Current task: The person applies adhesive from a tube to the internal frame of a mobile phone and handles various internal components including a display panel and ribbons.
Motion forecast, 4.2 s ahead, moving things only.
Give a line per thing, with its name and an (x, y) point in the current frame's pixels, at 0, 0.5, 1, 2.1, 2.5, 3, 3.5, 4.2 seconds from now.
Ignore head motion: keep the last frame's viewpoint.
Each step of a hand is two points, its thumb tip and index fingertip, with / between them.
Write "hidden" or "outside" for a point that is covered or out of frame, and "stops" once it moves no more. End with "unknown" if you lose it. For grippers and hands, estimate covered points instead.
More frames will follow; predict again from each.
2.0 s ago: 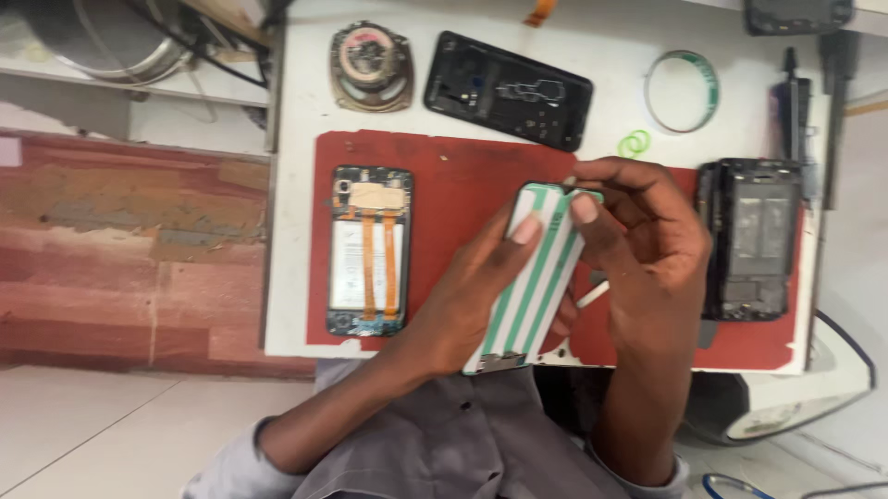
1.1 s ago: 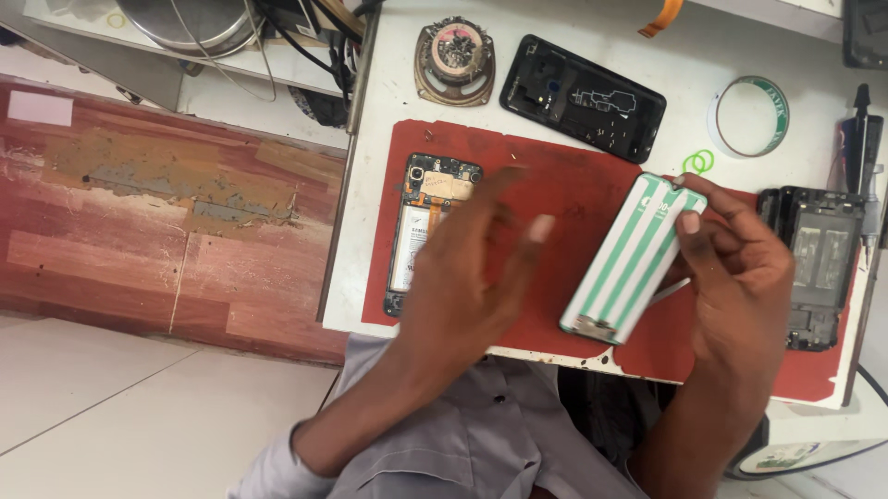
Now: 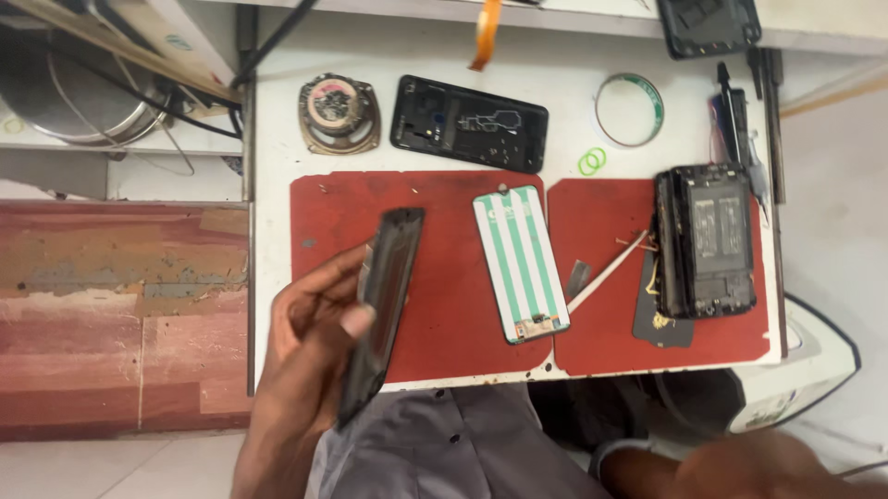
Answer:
phone frame with battery and orange ribbons: (380, 313) (436, 264) (477, 278) (509, 289) (509, 295) (529, 287) (524, 278) (522, 264)
blue and red adhesive tube: (730, 129) (730, 129) (797, 124) (768, 135) (705, 313) (657, 324) (633, 314) (636, 317)
small black tube cap: (723, 73) (723, 73) (790, 94) (724, 190) (685, 246) (683, 270) (660, 265) (676, 271)
left hand: (372, 304)/(386, 239) (386, 221)/(451, 202) (488, 270)/(489, 199) (484, 285)/(569, 229) (501, 310)/(530, 256) (488, 379)/(465, 194) (478, 337)/(433, 201) (466, 282)/(445, 203)
right hand: (621, 452)/(691, 376) (750, 183)/(764, 150) (752, 126)/(796, 112) (759, 135)/(752, 96) (641, 302)/(634, 250) (596, 318)/(600, 289) (589, 305)/(586, 274) (582, 294)/(585, 267)

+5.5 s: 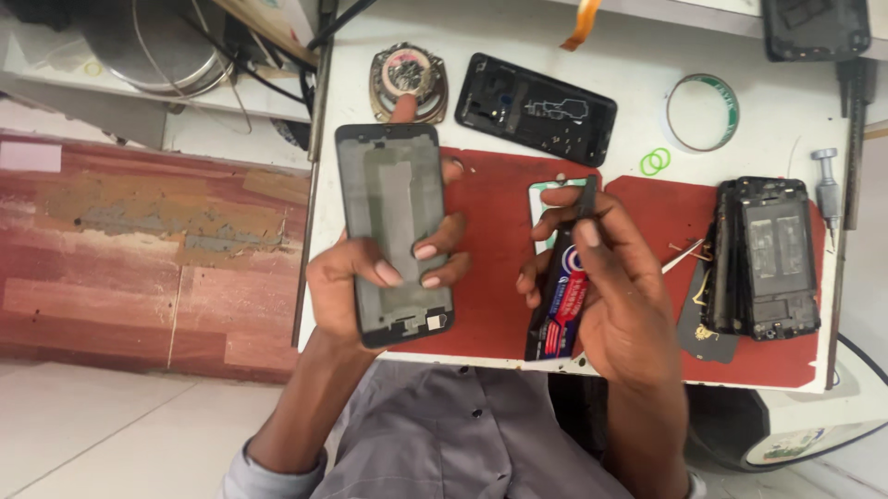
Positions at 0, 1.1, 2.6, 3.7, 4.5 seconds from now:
phone frame with battery and orange ribbons: (397, 234) (390, 227) (391, 234) (448, 274) (467, 294)
blue and red adhesive tube: (561, 295) (539, 254) (547, 257) (652, 287) (625, 321)
small black tube cap: (588, 194) (504, 204) (477, 219) hidden hidden
left hand: (382, 283)/(417, 135) (383, 256)/(397, 137) (388, 276)/(394, 121) (383, 243)/(442, 133) (383, 287)/(498, 130)
right hand: (592, 227)/(553, 204) (500, 220)/(490, 197) (512, 263)/(542, 213) (714, 326)/(669, 243) (677, 359)/(657, 274)

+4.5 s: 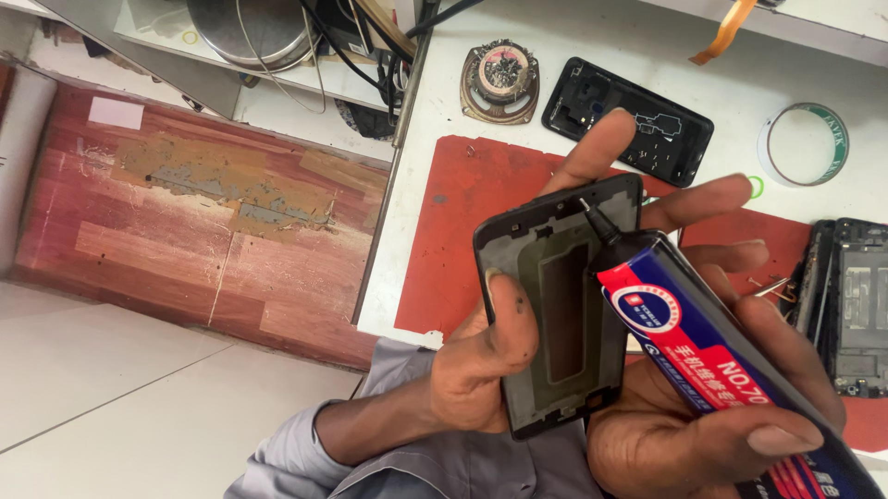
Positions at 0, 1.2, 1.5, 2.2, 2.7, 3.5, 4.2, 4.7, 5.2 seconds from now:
phone frame with battery and orange ribbons: (561, 305) (574, 317) (571, 315) (565, 312) (564, 311) (558, 311) stops
left hand: (492, 285)/(607, 138) (527, 304)/(628, 155) (529, 299)/(624, 162) (525, 295)/(619, 161) (522, 291)/(617, 158) (515, 286)/(612, 155) unknown
right hand: (775, 410)/(746, 314) (794, 435)/(745, 318) (819, 420)/(742, 323) (800, 415)/(750, 308) (769, 440)/(742, 326) (769, 435)/(736, 322) (760, 429)/(750, 327) (729, 423)/(788, 359) (765, 426)/(745, 311)

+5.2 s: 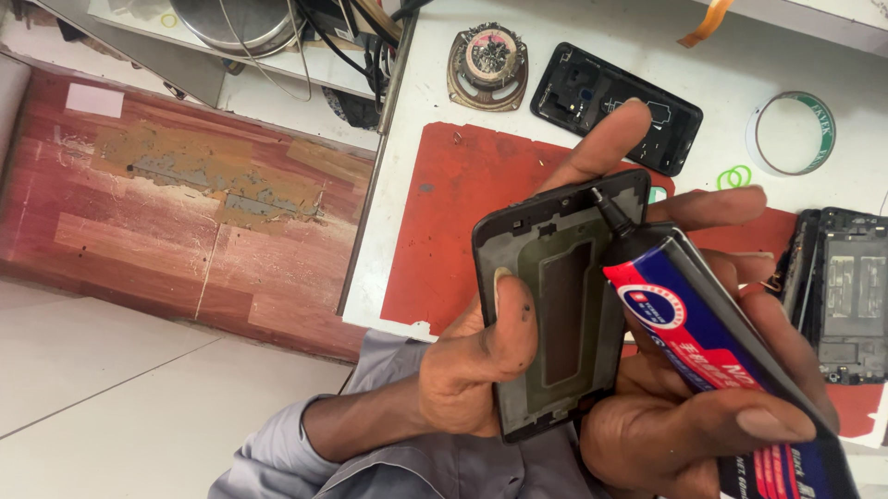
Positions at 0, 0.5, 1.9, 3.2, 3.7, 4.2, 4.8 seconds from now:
blue and red adhesive tube: (709, 351) (716, 346) (721, 344) (712, 343) (726, 342) (717, 342) (714, 341)
left hand: (507, 292)/(612, 150) (495, 290)/(614, 132) (504, 290)/(604, 126) (526, 293)/(598, 126) (527, 288)/(599, 125) (532, 293)/(600, 116) (524, 292)/(589, 125)
right hand: (768, 425)/(746, 307) (759, 429)/(756, 330) (753, 419)/(771, 322) (769, 417)/(756, 313) (789, 414)/(750, 313) (767, 413)/(755, 309) (773, 404)/(759, 306)

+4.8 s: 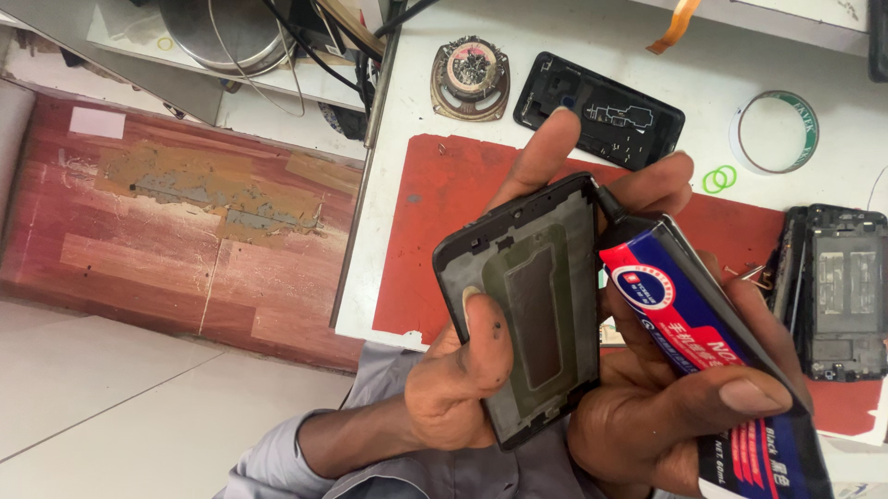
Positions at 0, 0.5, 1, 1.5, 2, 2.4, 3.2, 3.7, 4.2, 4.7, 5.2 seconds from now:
phone frame with battery and orange ribbons: (529, 310) (527, 308) (499, 277) (690, 456) (686, 390) (649, 374) (514, 294) (526, 255) (540, 256) (544, 255) (539, 248)
blue and red adhesive tube: (695, 340) (693, 337) (776, 297) (607, 197) (691, 163) (760, 181) (783, 215) (625, 373) (584, 385) stops
left hand: (481, 299)/(557, 130) (473, 293)/(546, 124) (448, 303)/(494, 96) outside/(749, 476) (672, 490)/outside (566, 305)/(575, 203) (524, 210)/(608, 183) (523, 163)/(602, 116) (531, 179)/(615, 133) (533, 184)/(615, 138) (532, 178)/(606, 136)
right hand: (749, 402)/(742, 304) (739, 405)/(730, 304) (837, 320)/(790, 247) (637, 229)/(558, 192) (743, 198)/(674, 127) (814, 233)/(721, 148) (823, 279)/(798, 196) (676, 410)/(635, 327) (613, 423)/(592, 325) (605, 407)/(593, 318) (604, 404)/(590, 314)

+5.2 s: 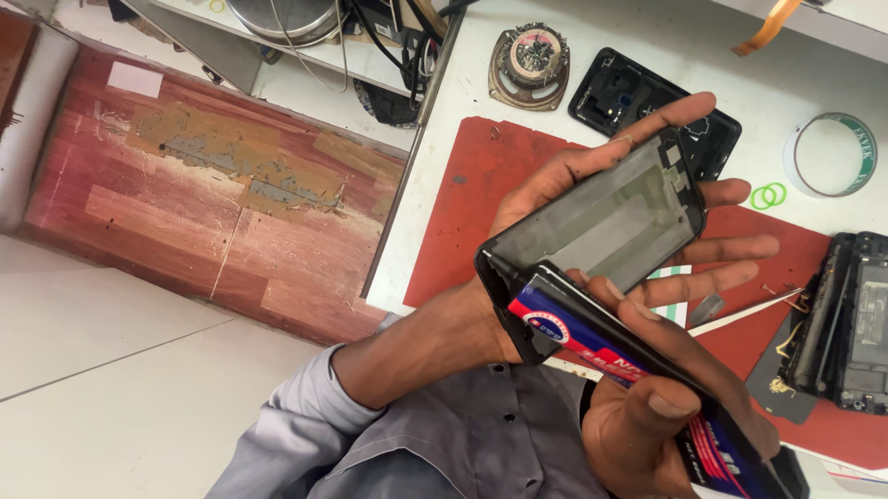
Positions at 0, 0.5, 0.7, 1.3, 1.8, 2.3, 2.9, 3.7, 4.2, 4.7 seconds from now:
blue and red adhesive tube: (634, 369) (632, 363) (636, 361) (642, 361) (641, 361) (647, 357) (646, 356) (659, 346) (655, 345) (661, 335)
left hand: (595, 166)/(677, 132) (603, 150)/(681, 124) (604, 149)/(681, 121) (605, 156)/(680, 120) (595, 159)/(672, 125) (602, 155)/(679, 124) (597, 143)/(676, 120) (581, 161)/(668, 130) (591, 142)/(671, 120) (588, 151)/(666, 122)
right hand: (665, 392)/(639, 308) (669, 392)/(646, 310) (669, 379)/(645, 304) (682, 385)/(658, 312) (683, 386)/(652, 313) (694, 380)/(659, 311) (686, 380)/(654, 302) (696, 370)/(668, 305) (696, 364)/(672, 302) (702, 358)/(682, 300)

